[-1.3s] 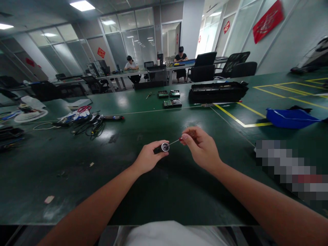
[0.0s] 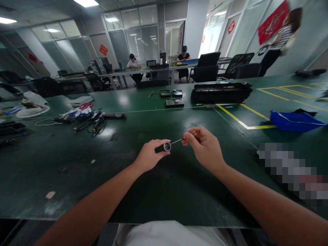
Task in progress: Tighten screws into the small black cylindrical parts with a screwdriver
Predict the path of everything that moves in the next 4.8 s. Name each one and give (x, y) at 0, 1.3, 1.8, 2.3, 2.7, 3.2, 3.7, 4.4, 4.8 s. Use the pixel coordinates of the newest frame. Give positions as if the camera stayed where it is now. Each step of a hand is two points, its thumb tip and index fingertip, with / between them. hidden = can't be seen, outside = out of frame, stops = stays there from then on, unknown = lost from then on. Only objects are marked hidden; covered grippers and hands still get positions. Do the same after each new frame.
right hand: (184, 134)/(186, 135) (182, 139)/(177, 136) (182, 139)/(177, 132) (183, 136)/(179, 136) (180, 142)/(177, 136) (181, 142)/(180, 137) (184, 138)/(179, 137) (185, 136)/(181, 141) (183, 139)/(179, 137)

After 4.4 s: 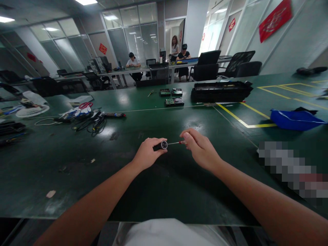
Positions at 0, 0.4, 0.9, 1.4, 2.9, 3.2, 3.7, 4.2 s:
red-handled screwdriver: (181, 142) (179, 141) (179, 139) (184, 136) (181, 140) (181, 141) stops
black cylindrical part with silver rim: (161, 146) (160, 144) (161, 145) (162, 146) (160, 142) (155, 142) (160, 152) (154, 145)
small dark connector insert: hidden hidden hidden hidden (167, 152) (167, 152) (166, 152) (162, 144)
left hand: (165, 150)/(167, 140) (164, 149)/(166, 139) (165, 150)/(167, 139) (166, 151)/(168, 140) (164, 145)/(165, 137) (162, 143)/(163, 137) (167, 155)/(167, 148) (164, 148)/(163, 144)
right hand: (184, 135)/(180, 140) (183, 138)/(179, 136) (181, 137)/(180, 137) (187, 127)/(186, 132) (182, 135)/(181, 137) (182, 136)/(181, 138) (181, 137)/(180, 139) (179, 138)/(178, 140)

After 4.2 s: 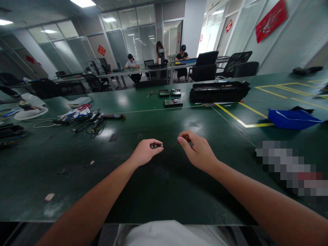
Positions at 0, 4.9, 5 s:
right hand: (178, 138)/(177, 140) (173, 142)/(173, 142) (173, 144)/(172, 142)

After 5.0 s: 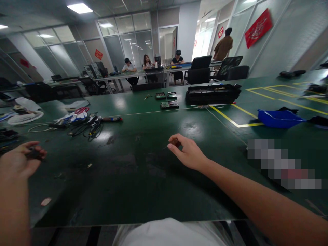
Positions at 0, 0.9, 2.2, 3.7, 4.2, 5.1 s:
right hand: (169, 145)/(168, 143) (174, 143)/(174, 144) (174, 136)/(183, 147) (174, 141)/(169, 133) (174, 141)/(169, 135) (174, 143)/(171, 137)

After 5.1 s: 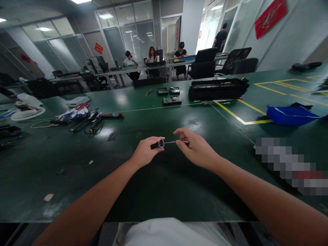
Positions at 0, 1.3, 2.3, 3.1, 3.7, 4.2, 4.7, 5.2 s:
red-handled screwdriver: (177, 141) (177, 138) (180, 135) (179, 137) (178, 140) stops
right hand: (176, 140)/(173, 134) (178, 134)/(178, 134) (182, 129)/(180, 132) (179, 131)/(180, 137) (179, 133)/(175, 135) stops

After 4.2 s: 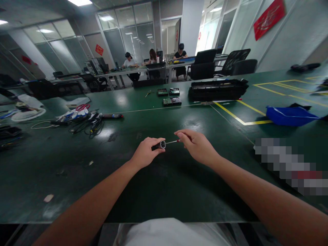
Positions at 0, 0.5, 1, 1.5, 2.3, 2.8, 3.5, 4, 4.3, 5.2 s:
right hand: (179, 134)/(174, 136) (178, 134)/(173, 136) (179, 134)/(173, 135) (179, 135)/(176, 134) (181, 132)/(175, 134) (181, 132)/(176, 132) (180, 135)/(177, 130) (181, 134)/(178, 131) (184, 126)/(182, 132) (183, 127)/(182, 132)

